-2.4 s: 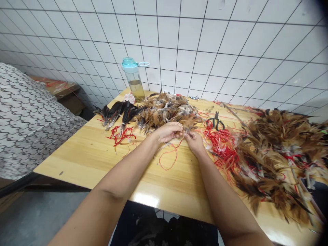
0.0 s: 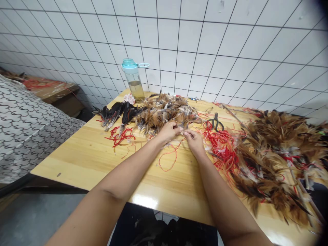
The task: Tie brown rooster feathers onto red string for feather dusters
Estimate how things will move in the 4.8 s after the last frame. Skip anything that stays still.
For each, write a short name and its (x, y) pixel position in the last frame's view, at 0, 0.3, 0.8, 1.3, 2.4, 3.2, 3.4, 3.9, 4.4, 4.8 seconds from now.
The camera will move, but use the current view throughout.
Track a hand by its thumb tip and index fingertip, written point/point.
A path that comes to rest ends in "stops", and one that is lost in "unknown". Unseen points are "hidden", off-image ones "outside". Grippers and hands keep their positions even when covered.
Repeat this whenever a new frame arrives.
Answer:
small bunch of brown feathers: (186, 125) (186, 125) (188, 125) (205, 121) (190, 124) (193, 124) (198, 123) (200, 123) (194, 124) (191, 124)
left hand: (183, 129)/(179, 132) (185, 131)/(183, 130) (188, 133)/(186, 131) (182, 126)/(186, 126) (187, 132)/(183, 130) (179, 127)/(179, 123) (176, 125)/(179, 122) (181, 126)/(183, 128) (189, 127)/(186, 127) (187, 128)/(186, 128)
right hand: (184, 133)/(182, 133) (183, 134)/(183, 137) (185, 132)/(186, 137) (199, 126)/(199, 129) (187, 130)/(186, 134) (189, 129)/(189, 133) (193, 128)/(194, 131) (195, 126)/(196, 130) (191, 127)/(190, 132) (187, 129)/(187, 132)

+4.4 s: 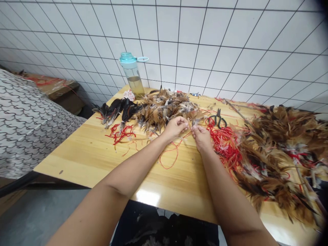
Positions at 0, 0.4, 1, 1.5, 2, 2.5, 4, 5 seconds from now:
small bunch of brown feathers: (196, 120) (193, 121) (205, 118) (206, 119) (194, 121) (190, 122) (203, 120) (197, 121)
left hand: (190, 124)/(187, 124) (189, 125)/(188, 125) (184, 122)/(188, 121) (188, 119)/(188, 121) (188, 129)/(186, 127) (186, 128)/(186, 128) (176, 122)/(180, 122) (185, 126)/(186, 127)
right hand: (192, 124)/(192, 129) (189, 126)/(189, 130) (199, 123)/(199, 126) (199, 123)/(199, 127) (190, 127)/(190, 131) (187, 129)/(187, 133) (198, 124)/(197, 128) (193, 125)/(193, 131)

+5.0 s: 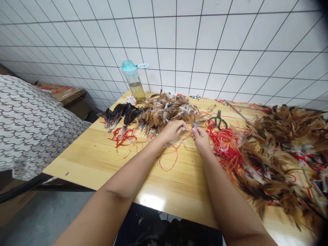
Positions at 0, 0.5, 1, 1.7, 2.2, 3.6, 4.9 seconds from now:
small bunch of brown feathers: (196, 123) (192, 124) (191, 124) (190, 125) (198, 121) (196, 121) (205, 123)
left hand: (184, 129)/(185, 130) (184, 128)/(186, 130) (184, 128)/(186, 131) (186, 128)/(188, 129) (182, 128)/(186, 127) (182, 123)/(182, 124) (180, 124)/(183, 123)
right hand: (192, 127)/(192, 134) (189, 129)/(189, 134) (188, 131)/(189, 135) (185, 132)/(187, 136) (195, 126)/(195, 130) (194, 126)/(193, 131) (200, 125)/(202, 127)

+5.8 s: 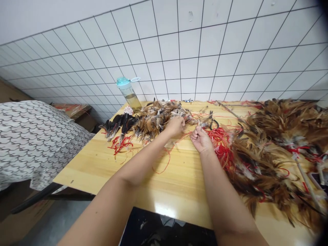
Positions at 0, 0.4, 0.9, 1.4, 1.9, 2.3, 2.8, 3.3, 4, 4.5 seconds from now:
small bunch of brown feathers: (202, 121) (196, 124) (194, 123) (186, 124) (181, 127) (182, 127) (190, 122) (186, 124) (180, 129) (180, 129)
left hand: (182, 125)/(184, 127) (165, 140)/(167, 142) (175, 136)/(179, 138) (173, 127)/(171, 129) (178, 131)/(176, 130) (175, 130)/(176, 129) (176, 138)/(178, 140) (176, 130)/(176, 129) (176, 133)/(175, 133) (177, 133)/(176, 133)
right hand: (196, 124)/(198, 129) (191, 126)/(194, 130) (187, 128)/(191, 131) (183, 128)/(184, 133) (178, 133)/(179, 137) (178, 132)/(181, 135) (184, 129)/(188, 130) (181, 130)/(184, 133) (178, 135)/(179, 138) (177, 134)/(180, 138)

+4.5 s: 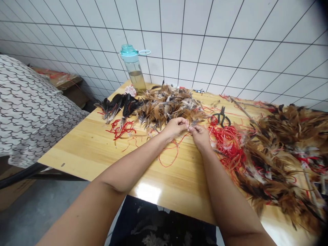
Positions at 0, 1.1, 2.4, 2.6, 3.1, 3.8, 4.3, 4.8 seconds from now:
small bunch of brown feathers: (193, 122) (211, 117) (191, 121) (191, 122) (195, 119) (192, 122) (190, 123) (188, 122)
left hand: (190, 127)/(188, 125) (190, 120)/(192, 120) (186, 126)/(185, 127) (186, 127)/(186, 128) (182, 121)/(184, 121) (189, 128)/(188, 129) (191, 134)/(190, 131) (190, 130)/(187, 129)
right hand: (189, 127)/(190, 132) (204, 120)/(204, 123) (187, 127)/(187, 130) (186, 129)/(187, 132) (190, 125)/(191, 130) (186, 128)/(189, 134) (185, 133)/(188, 137) (185, 132)/(185, 133)

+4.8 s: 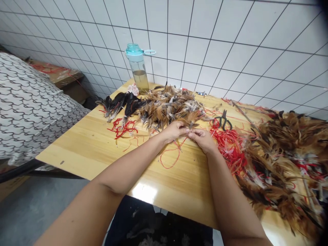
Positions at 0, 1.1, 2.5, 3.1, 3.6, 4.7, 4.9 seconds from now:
small bunch of brown feathers: (191, 124) (207, 117) (202, 118) (195, 121) (194, 122) (197, 121) (197, 122)
left hand: (193, 133)/(189, 131) (173, 122)/(178, 121) (180, 122)/(183, 122) (189, 125)/(191, 125) (187, 127)/(188, 125) (191, 131)/(191, 130) (188, 128)/(189, 127)
right hand: (188, 134)/(187, 135) (202, 125)/(203, 128) (197, 125)/(197, 130) (192, 127)/(191, 131) (190, 127)/(190, 133) (193, 127)/(193, 130) (194, 126)/(194, 130)

